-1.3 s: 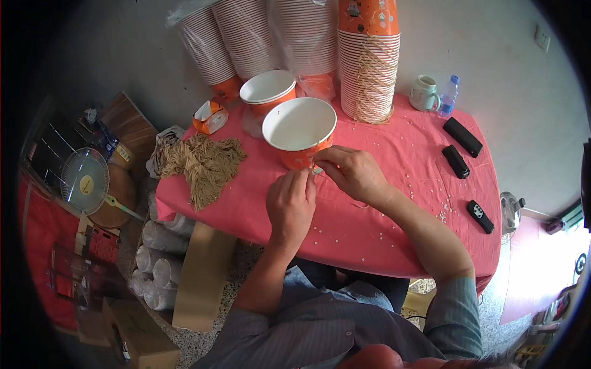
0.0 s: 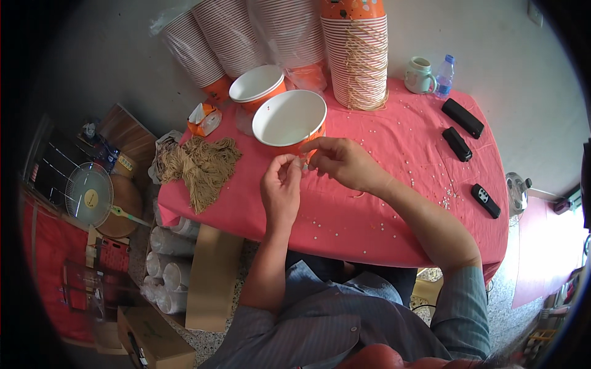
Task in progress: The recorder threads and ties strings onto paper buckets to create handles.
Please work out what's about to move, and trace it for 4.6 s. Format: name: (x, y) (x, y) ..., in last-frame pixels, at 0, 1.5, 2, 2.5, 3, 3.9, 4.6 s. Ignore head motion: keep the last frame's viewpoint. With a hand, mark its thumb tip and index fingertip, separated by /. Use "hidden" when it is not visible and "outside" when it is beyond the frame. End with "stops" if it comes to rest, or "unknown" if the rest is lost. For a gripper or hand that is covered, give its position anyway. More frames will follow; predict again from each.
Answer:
piece of tan twine: (307, 164) (309, 160) (309, 160) (317, 160) (316, 161) (320, 162) (323, 160)
left hand: (297, 159)/(298, 160) (302, 160)/(302, 154) (307, 169)/(302, 161) (306, 166)/(306, 164) (309, 171)/(311, 168) (317, 171)/(318, 171) (310, 154)/(318, 155)
right hand: (315, 159)/(307, 154) (315, 157)/(313, 161) (315, 160)/(314, 158) (321, 145)/(320, 152) (323, 154)/(320, 157) (321, 153)/(322, 155) (326, 143)/(325, 147)

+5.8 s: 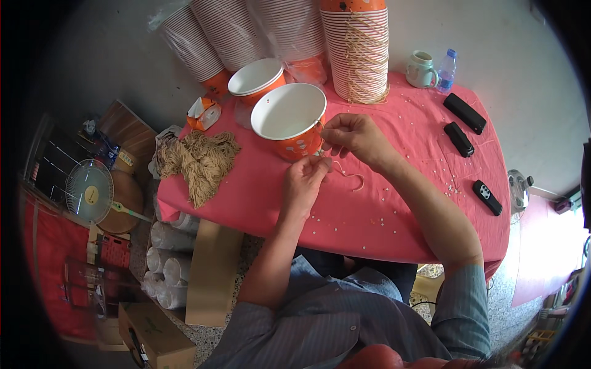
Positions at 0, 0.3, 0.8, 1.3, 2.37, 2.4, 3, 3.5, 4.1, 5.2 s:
piece of tan twine: (322, 152) (326, 154) (325, 146) (325, 145) (315, 145) (316, 144) (350, 147) (361, 149) (354, 108) (372, 83)
left hand: (329, 159)/(330, 162) (328, 161)/(328, 163) (320, 147)/(328, 147) (319, 150)/(327, 153) (316, 151)/(323, 150) (314, 150)/(320, 147) (324, 144)/(329, 142) (334, 146)/(340, 141) (347, 127)/(343, 107) (325, 126)/(322, 132)
right hand: (326, 132)/(325, 137) (329, 127)/(327, 132) (329, 128)/(327, 133) (330, 119)/(329, 125) (327, 159)/(322, 153) (328, 173)/(321, 162) (365, 151)/(373, 161) (371, 154)/(383, 159) (365, 103)/(365, 114) (438, 57)/(418, 66)

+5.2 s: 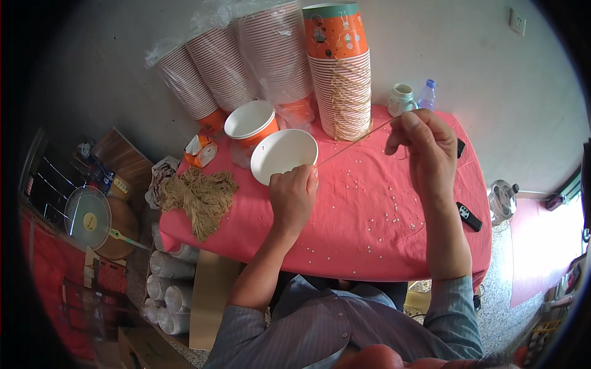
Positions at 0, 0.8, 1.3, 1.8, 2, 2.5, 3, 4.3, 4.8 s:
orange paper bucket with white interior: (284, 160) (285, 160) (284, 162) (319, 186) (331, 197) stops
piece of tan twine: (354, 143) (371, 148) (383, 142) (369, 169) (355, 169) (341, 165) (312, 179) (314, 185) (310, 189)
left hand: (316, 170)/(313, 175) (316, 171)/(311, 174) (319, 173)/(312, 178) (338, 182)/(330, 157) (358, 185)/(355, 159) (320, 179)/(323, 177) (309, 182)/(311, 181) (311, 189)/(308, 179) (303, 193)/(301, 192)
right hand: (410, 116)/(393, 124) (459, 130)/(454, 109) (473, 100)/(461, 82) (388, 156)/(382, 148) (371, 163)/(366, 153) (357, 169)/(347, 151) (323, 183)/(317, 173) (325, 183)/(320, 178) (320, 190)/(319, 188)

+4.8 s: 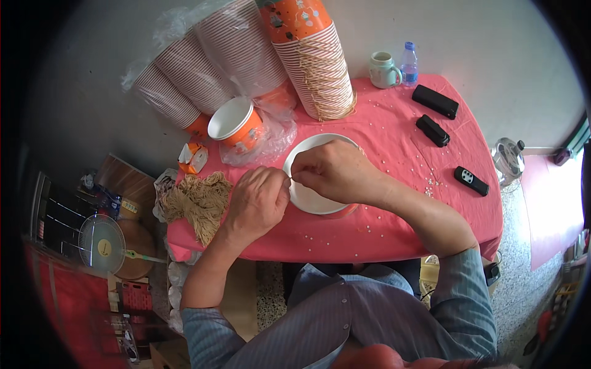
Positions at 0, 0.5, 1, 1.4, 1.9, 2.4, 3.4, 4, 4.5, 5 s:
orange paper bucket with white interior: (320, 184) (320, 184) (320, 184) (329, 174) (328, 176) (330, 179) (332, 178) (331, 176) (316, 166) (318, 172)
piece of tan twine: (291, 178) (289, 181) (295, 185) (297, 189) (295, 188) (294, 193) (297, 190) (296, 191) (279, 182) (288, 181)
left hand: (285, 183)/(282, 182) (283, 189)/(281, 186) (290, 202)/(284, 176) (290, 204)/(288, 179) (290, 206)/(285, 181) (292, 212)/(287, 185) (299, 211)/(290, 182) (298, 202)/(292, 190) (252, 190)/(251, 187) (280, 179)/(280, 168)
right hand: (300, 177)/(300, 175) (301, 181)/(298, 178) (306, 181)/(308, 182) (310, 190)/(312, 191) (306, 188)/(309, 187) (305, 193)/(306, 192) (302, 192)/(305, 192) (305, 191)/(304, 188) (313, 175)/(308, 171) (296, 179)/(293, 180)

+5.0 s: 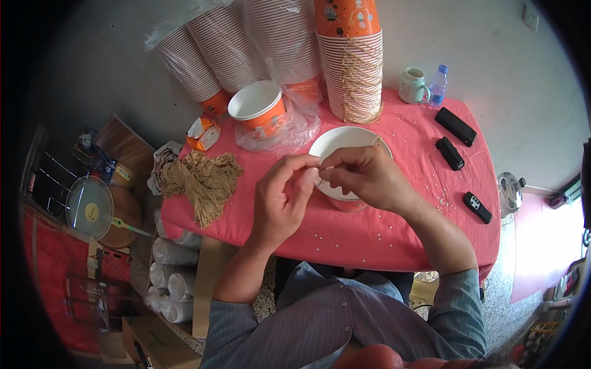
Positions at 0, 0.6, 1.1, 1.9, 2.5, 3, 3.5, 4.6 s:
piece of tan twine: (319, 175) (324, 167) (335, 181) (334, 165) (329, 161) (328, 176) (323, 182) (318, 195)
left hand: (314, 171)/(315, 160) (321, 173)/(323, 170) (324, 165)/(322, 172) (318, 170)/(320, 174) (317, 170)/(319, 175) (314, 177)/(320, 181) (300, 172)/(308, 175) (318, 203)/(316, 195)
right hand: (327, 175)/(322, 175) (330, 157)/(329, 164) (340, 156)/(330, 139) (356, 172)/(353, 165) (343, 156)/(341, 157) (341, 192)/(344, 188) (337, 199)/(336, 193) (328, 197)/(327, 195)

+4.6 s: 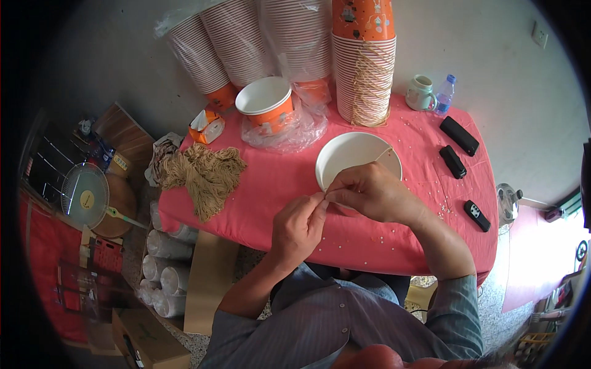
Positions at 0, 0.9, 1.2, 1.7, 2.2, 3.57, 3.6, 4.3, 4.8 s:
left hand: (325, 203)/(324, 195) (322, 194)/(329, 196) (317, 188)/(327, 196) (321, 191)/(324, 203) (323, 199)/(327, 211) (324, 198)/(332, 205) (324, 198)/(333, 204) (319, 198)/(331, 196) (311, 197)/(321, 196)
right hand: (336, 197)/(335, 196) (340, 197)/(338, 193) (340, 196)/(338, 192) (340, 196)/(336, 186) (337, 197)/(334, 190) (345, 195)/(341, 191) (345, 194)/(342, 190) (344, 196)/(338, 193) (351, 187)/(347, 183)

